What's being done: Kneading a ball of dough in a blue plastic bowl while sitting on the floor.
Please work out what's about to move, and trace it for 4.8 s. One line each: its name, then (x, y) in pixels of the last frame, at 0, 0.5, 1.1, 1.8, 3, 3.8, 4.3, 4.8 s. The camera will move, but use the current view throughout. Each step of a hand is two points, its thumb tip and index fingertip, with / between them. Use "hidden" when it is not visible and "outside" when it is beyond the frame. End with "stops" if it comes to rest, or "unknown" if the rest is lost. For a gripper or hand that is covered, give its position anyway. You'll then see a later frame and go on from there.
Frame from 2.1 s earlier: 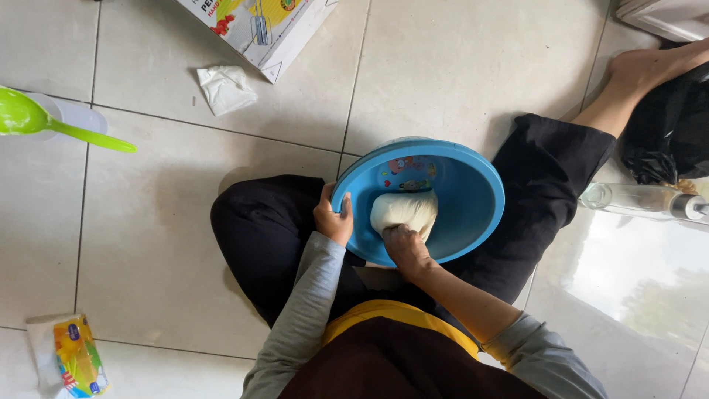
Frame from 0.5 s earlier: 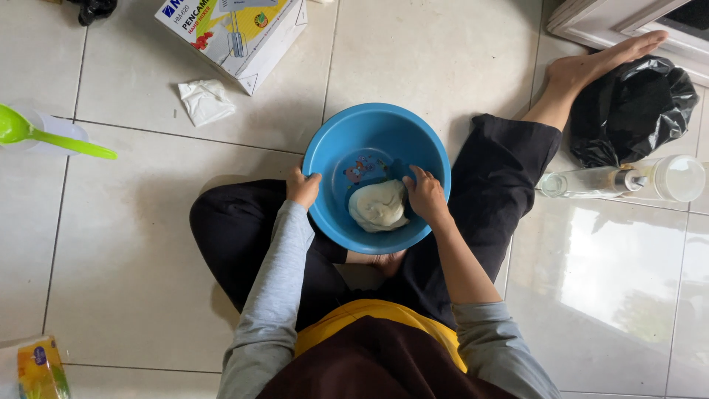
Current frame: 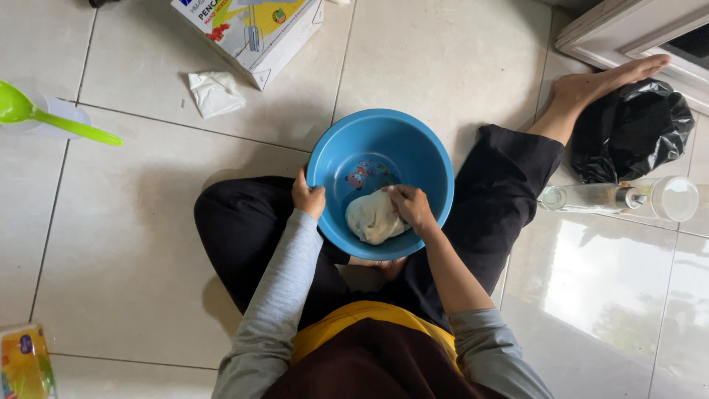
ball of white dough: (377, 216) (363, 213) (359, 186) (363, 213) (354, 188) (356, 198) (359, 194) (371, 204)
left hand: (319, 189)/(309, 162) (320, 188)/(312, 164) (321, 180)/(310, 156) (315, 176)/(304, 155) stops
right hand: (391, 187)/(386, 201) (340, 216)/(337, 207) (354, 152)/(360, 149) (363, 225)/(368, 220) (345, 173)/(347, 162) (370, 206)/(372, 201) (320, 176)/(330, 178) (384, 225)/(387, 210)

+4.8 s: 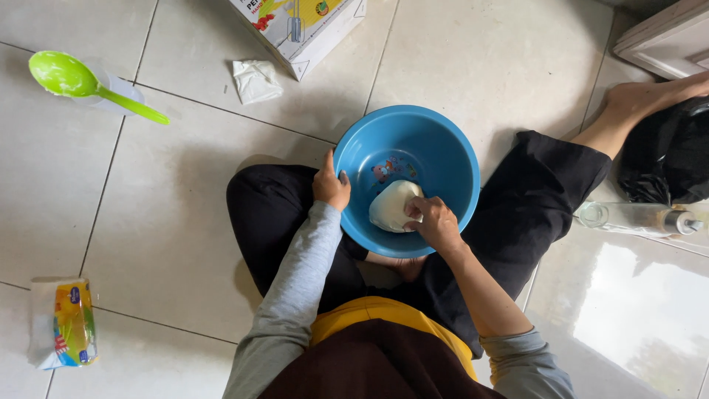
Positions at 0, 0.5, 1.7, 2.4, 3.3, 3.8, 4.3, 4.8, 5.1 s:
ball of white dough: (395, 206) (396, 200) (390, 214) (406, 219) (397, 192) (399, 185) (388, 201) (392, 177) (384, 194)
right hand: (407, 229)/(411, 214) (416, 201)/(417, 191) (360, 170)/(384, 181) (408, 211)/(418, 202) (395, 225)/(387, 211) (394, 174)/(405, 160) (374, 226)/(366, 208) (376, 157)/(390, 140) (360, 212)/(357, 193)

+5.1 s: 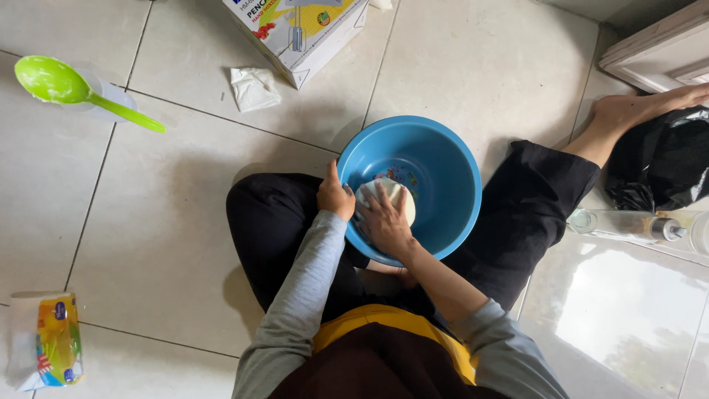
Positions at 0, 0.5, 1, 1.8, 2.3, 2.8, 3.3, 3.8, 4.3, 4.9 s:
ball of white dough: (385, 206) (403, 185) (388, 213) (395, 206) (394, 206) (392, 209) (392, 210) (401, 211) (398, 207) (400, 194)
left hand: (344, 183)/(335, 160) (345, 183)/(335, 161) (342, 185)/(330, 164) (344, 185)/(332, 163) (343, 183)/(330, 162) (343, 184)/(329, 162) (343, 184)/(330, 162) (353, 182)/(334, 162) (362, 170)/(340, 158) (361, 176)/(340, 160)
right hand: (363, 224)/(359, 205) (412, 173)/(415, 158) (391, 236)/(384, 227) (376, 213)/(401, 169) (378, 214)/(400, 177) (379, 214)/(398, 183) (377, 214)/(400, 184) (365, 209)/(384, 172) (369, 192)/(381, 182) (375, 166)/(385, 169)

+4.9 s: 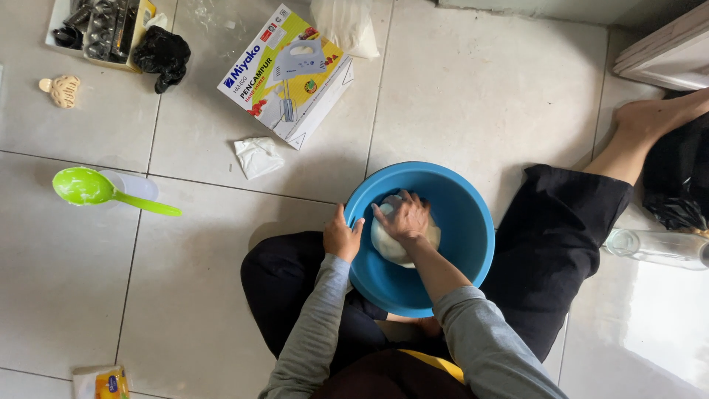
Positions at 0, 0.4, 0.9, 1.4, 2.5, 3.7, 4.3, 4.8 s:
blue plastic bowl: (419, 238) (418, 240) (417, 235) (415, 234) (416, 231) (411, 237) (404, 229) (406, 217)
ball of white dough: (404, 233) (404, 229) (403, 225) (405, 233) (404, 248) (413, 253) (392, 228) (400, 228)
left hand: (362, 220)/(341, 206) (361, 223)/(340, 209) (353, 217)/(337, 204) (350, 220)/(333, 204) (349, 216)/(335, 199) (344, 216)/(334, 198) (339, 218)/(323, 198) (342, 214)/(326, 195)
right hand: (375, 208)/(387, 208) (376, 199)/(387, 202) (377, 196)/(386, 199) (380, 208)/(388, 206) (399, 273)/(384, 229) (421, 242)/(426, 227) (389, 237)/(390, 211) (413, 245)/(413, 244)

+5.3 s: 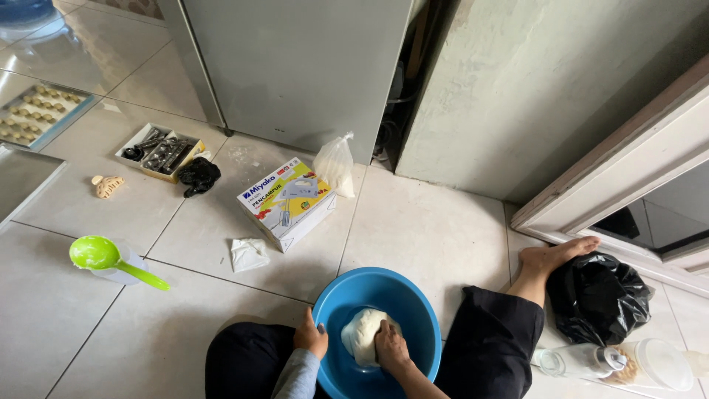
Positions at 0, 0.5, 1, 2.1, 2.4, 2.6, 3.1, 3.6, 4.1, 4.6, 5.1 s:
blue plastic bowl: (376, 335) (382, 335) (381, 330) (383, 340) (382, 342) (383, 345) (384, 348) (383, 345) stops
ball of white dough: (369, 337) (377, 350) (374, 347) (373, 345) (374, 355) (381, 361) (387, 363) (389, 360) (363, 349) (357, 348) (354, 338)
right hand: (379, 345)/(382, 327) (381, 378)/(374, 371) (388, 362)/(377, 352) (349, 326)/(358, 329) (378, 321)/(376, 329) (401, 326)/(402, 339) (423, 337)/(423, 358) (437, 340)/(432, 364) (392, 313)/(386, 337) (343, 354)/(360, 326) (347, 324)/(358, 313)

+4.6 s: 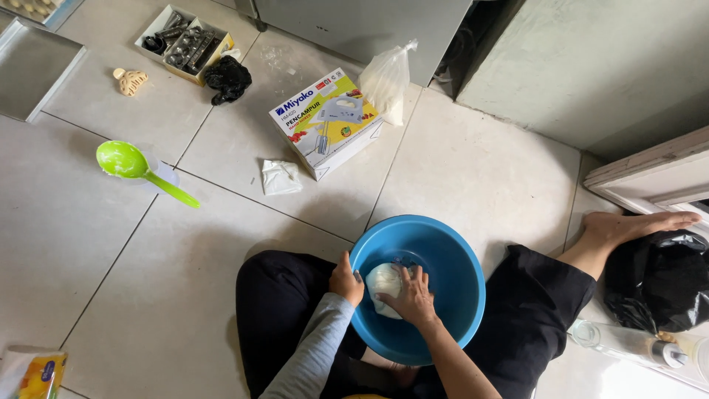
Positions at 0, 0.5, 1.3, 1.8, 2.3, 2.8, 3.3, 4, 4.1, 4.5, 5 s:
ball of white dough: (390, 289) (387, 279) (394, 300) (392, 290) (382, 288) (387, 278) (397, 286) (397, 280) (397, 280) (397, 290) (409, 298)
right hand: (375, 294)/(395, 268) (381, 265)/(393, 254) (410, 314)/(401, 284) (409, 319)/(403, 299) (399, 303)/(399, 301) (402, 268)/(401, 272) (413, 318)/(409, 299) (372, 297)/(371, 262) (373, 294)/(372, 261) (384, 293)/(394, 273) (406, 299)/(421, 304)

